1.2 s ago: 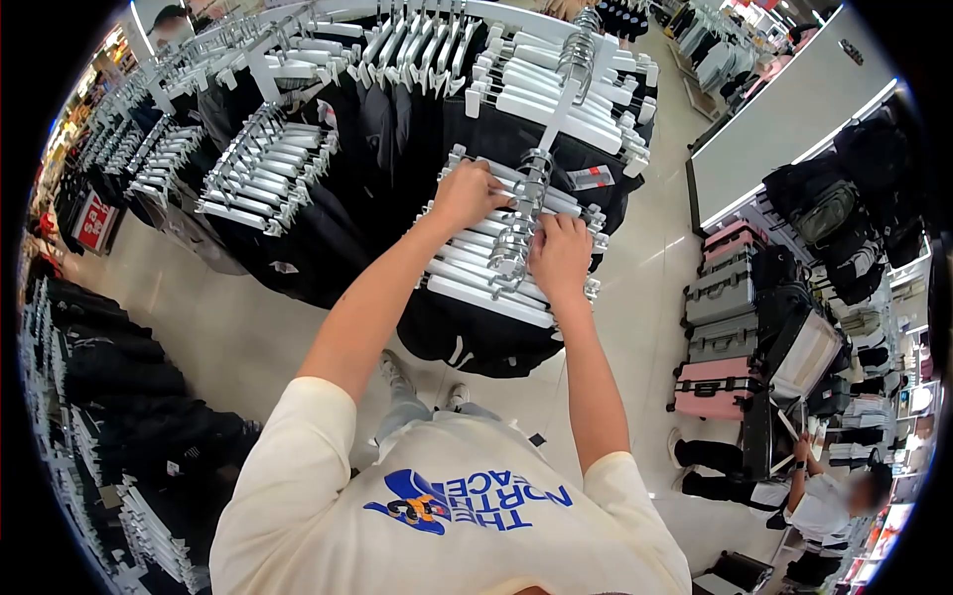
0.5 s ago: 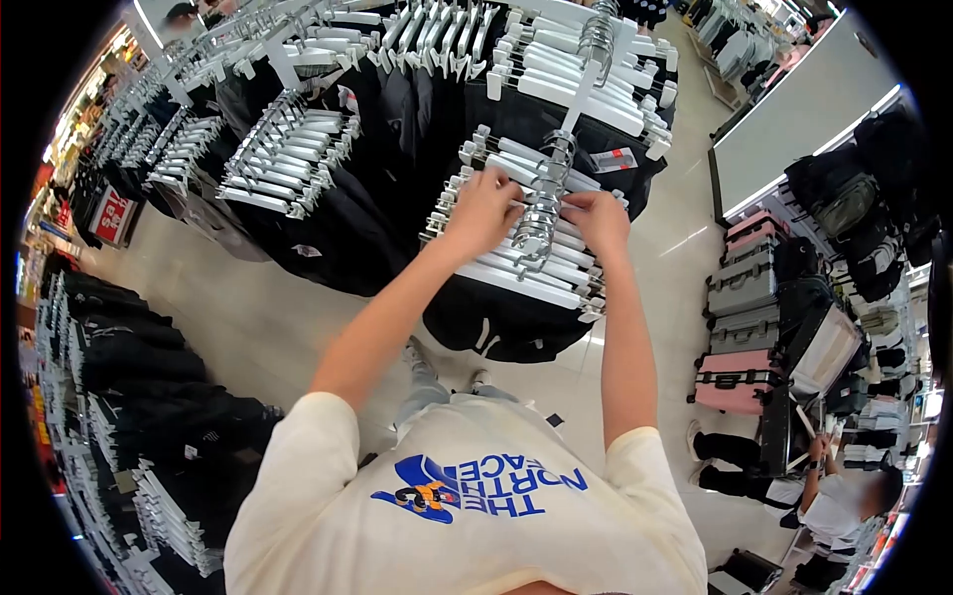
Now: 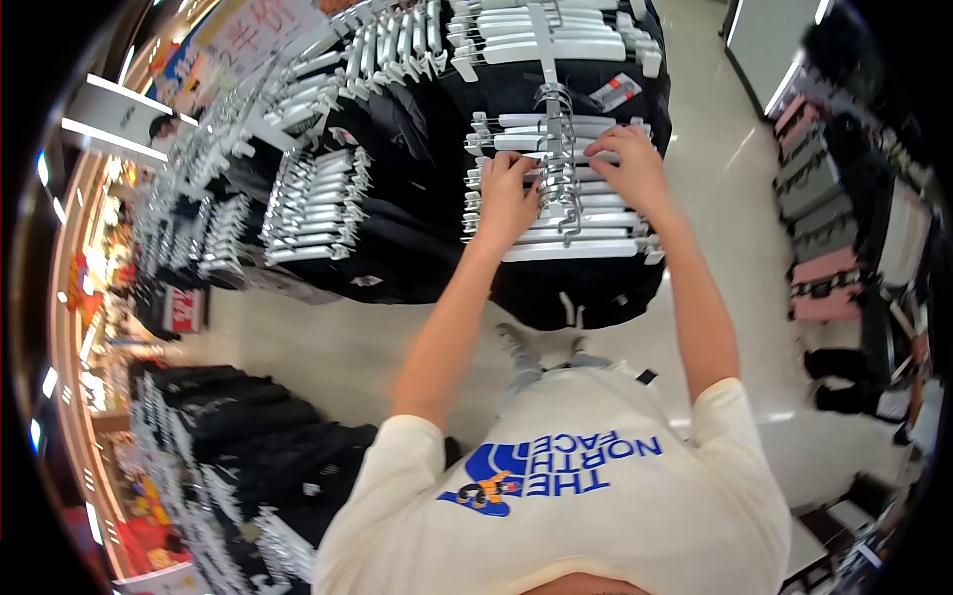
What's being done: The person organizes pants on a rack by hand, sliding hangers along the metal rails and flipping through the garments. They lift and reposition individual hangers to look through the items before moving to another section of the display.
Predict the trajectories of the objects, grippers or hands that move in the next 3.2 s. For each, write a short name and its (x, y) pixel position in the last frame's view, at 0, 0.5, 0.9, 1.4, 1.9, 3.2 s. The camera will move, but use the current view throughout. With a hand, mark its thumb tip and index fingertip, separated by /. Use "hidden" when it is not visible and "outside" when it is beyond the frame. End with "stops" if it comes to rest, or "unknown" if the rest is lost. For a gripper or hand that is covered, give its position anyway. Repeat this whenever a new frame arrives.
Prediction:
black pants on white clip hanger: (561, 217) (561, 217) (561, 217) (565, 207) (565, 203) (557, 195)
left hand: (526, 191)/(532, 163) (541, 207)/(544, 180) (531, 206)/(531, 188) (539, 208)/(539, 197) (541, 215)/(530, 201) (534, 205)/(529, 188)
right hand: (595, 163)/(592, 155) (586, 164)/(594, 157) (596, 179)/(608, 171) (591, 178)/(599, 171) (605, 203)/(608, 197) (593, 243)/(593, 235)

